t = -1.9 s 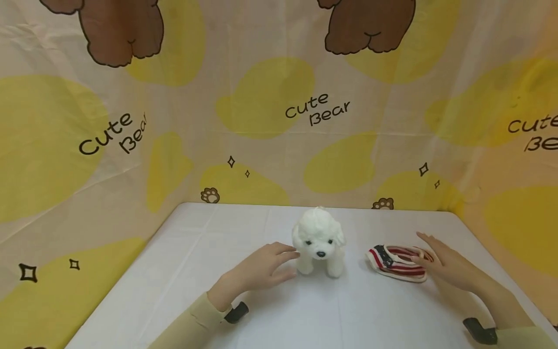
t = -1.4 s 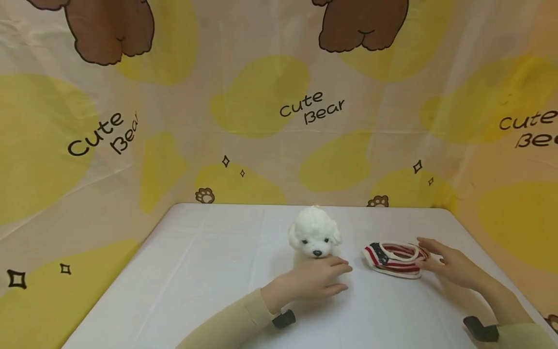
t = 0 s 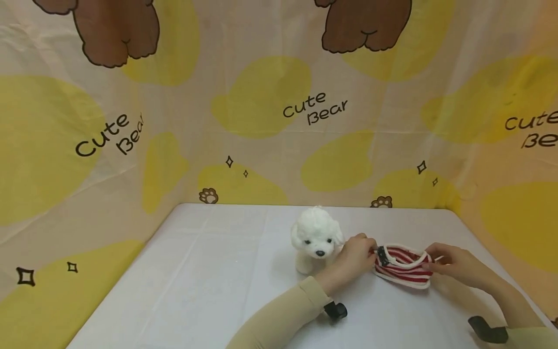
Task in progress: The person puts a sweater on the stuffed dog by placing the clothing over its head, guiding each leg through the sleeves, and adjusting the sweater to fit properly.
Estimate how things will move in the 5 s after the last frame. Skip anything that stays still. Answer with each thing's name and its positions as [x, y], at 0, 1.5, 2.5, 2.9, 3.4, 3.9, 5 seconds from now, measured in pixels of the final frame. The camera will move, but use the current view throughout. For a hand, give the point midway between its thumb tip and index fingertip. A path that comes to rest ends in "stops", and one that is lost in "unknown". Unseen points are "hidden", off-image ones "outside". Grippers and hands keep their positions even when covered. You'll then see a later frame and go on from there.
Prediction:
red and white striped sweater: [404, 266] [332, 204] [315, 220] [315, 219] [315, 218] [316, 218] [319, 234]
left hand: [374, 254] [302, 188] [287, 216] [285, 211] [286, 232] [294, 235] [290, 249]
right hand: [420, 265] [353, 201] [332, 218] [336, 216] [345, 229] [332, 233] [340, 251]

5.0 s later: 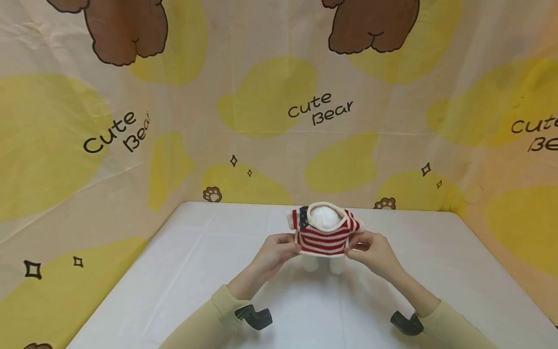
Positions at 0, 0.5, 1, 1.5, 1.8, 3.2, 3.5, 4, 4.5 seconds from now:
red and white striped sweater: [323, 234] [324, 234] [324, 233] [325, 235] [325, 237] [326, 244] [326, 247] stops
left hand: [294, 248] [296, 247] [279, 212] [317, 222] [314, 219] [309, 225] [308, 229] [317, 224] [322, 228]
right hand: [344, 251] [345, 250] [360, 222] [329, 220] [330, 218] [336, 226] stops

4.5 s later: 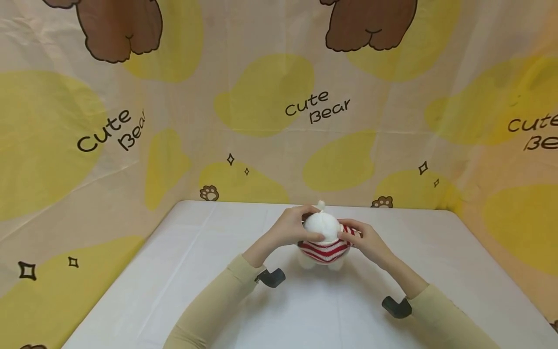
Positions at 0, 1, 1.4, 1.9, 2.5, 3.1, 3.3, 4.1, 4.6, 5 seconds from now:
right hand: [335, 228] [336, 253] [334, 255] [338, 257] [339, 260] [339, 256] [337, 259] [333, 273] [333, 267] [334, 253]

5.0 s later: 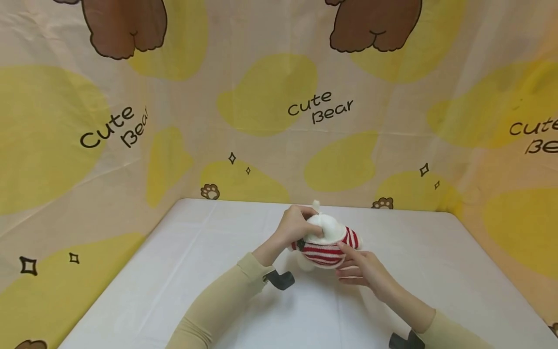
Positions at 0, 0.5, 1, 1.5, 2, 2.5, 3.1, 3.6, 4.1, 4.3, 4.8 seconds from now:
red and white striped sweater: [327, 252] [327, 251] [327, 259] [328, 265] [330, 263] [331, 256] [329, 258] [326, 260] [322, 254] stops
left hand: [319, 228] [319, 227] [319, 226] [319, 228] [319, 229] [320, 227] [318, 226] [320, 226] [319, 216] [307, 219] [298, 237]
right hand: [336, 253] [333, 255] [328, 270] [328, 274] [333, 265] [352, 234] [350, 247] [347, 239] [325, 223] stops

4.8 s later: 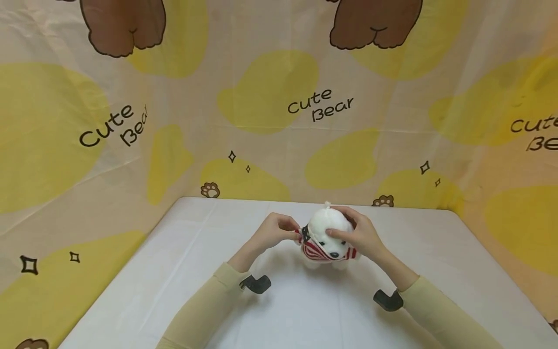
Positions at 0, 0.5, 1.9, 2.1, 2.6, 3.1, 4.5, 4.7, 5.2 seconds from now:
white stuffed dog: [329, 238] [329, 238] [328, 237] [328, 237] [328, 237] [329, 235] [316, 232] [314, 234] [321, 245]
red and white striped sweater: [322, 251] [321, 254] [326, 252] [326, 252] [326, 252] [329, 250] [318, 237] [317, 237] [321, 243]
left hand: [298, 236] [291, 240] [292, 237] [293, 235] [307, 225] [315, 223] [298, 207] [295, 210] [293, 226]
right hand: [325, 221] [325, 222] [356, 246] [358, 243] [349, 235] [341, 235] [320, 227] [321, 231] [329, 236]

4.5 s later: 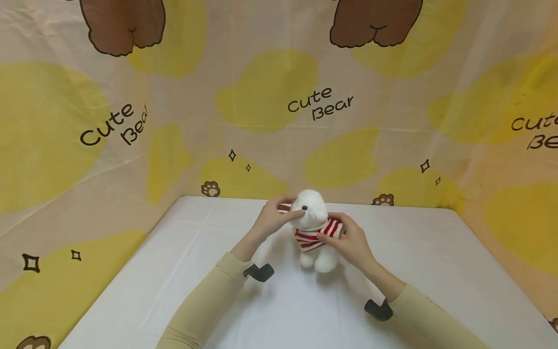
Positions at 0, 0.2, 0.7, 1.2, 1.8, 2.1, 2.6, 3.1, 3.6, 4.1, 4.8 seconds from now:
white stuffed dog: [316, 231] [313, 232] [320, 243] [328, 248] stops
red and white striped sweater: [317, 236] [317, 235] [320, 241] [325, 243] [326, 239] [327, 240] [331, 237] [332, 237] [332, 238] [337, 246] [334, 245]
left hand: [298, 205] [295, 208] [293, 224] [297, 229] [301, 222] [321, 235] [335, 251] [337, 258] [335, 261] [330, 272] [325, 265]
right hand: [320, 226] [321, 230] [329, 235] [336, 231] [342, 227] [342, 231] [340, 232] [340, 239] [340, 247] [347, 257] [346, 250]

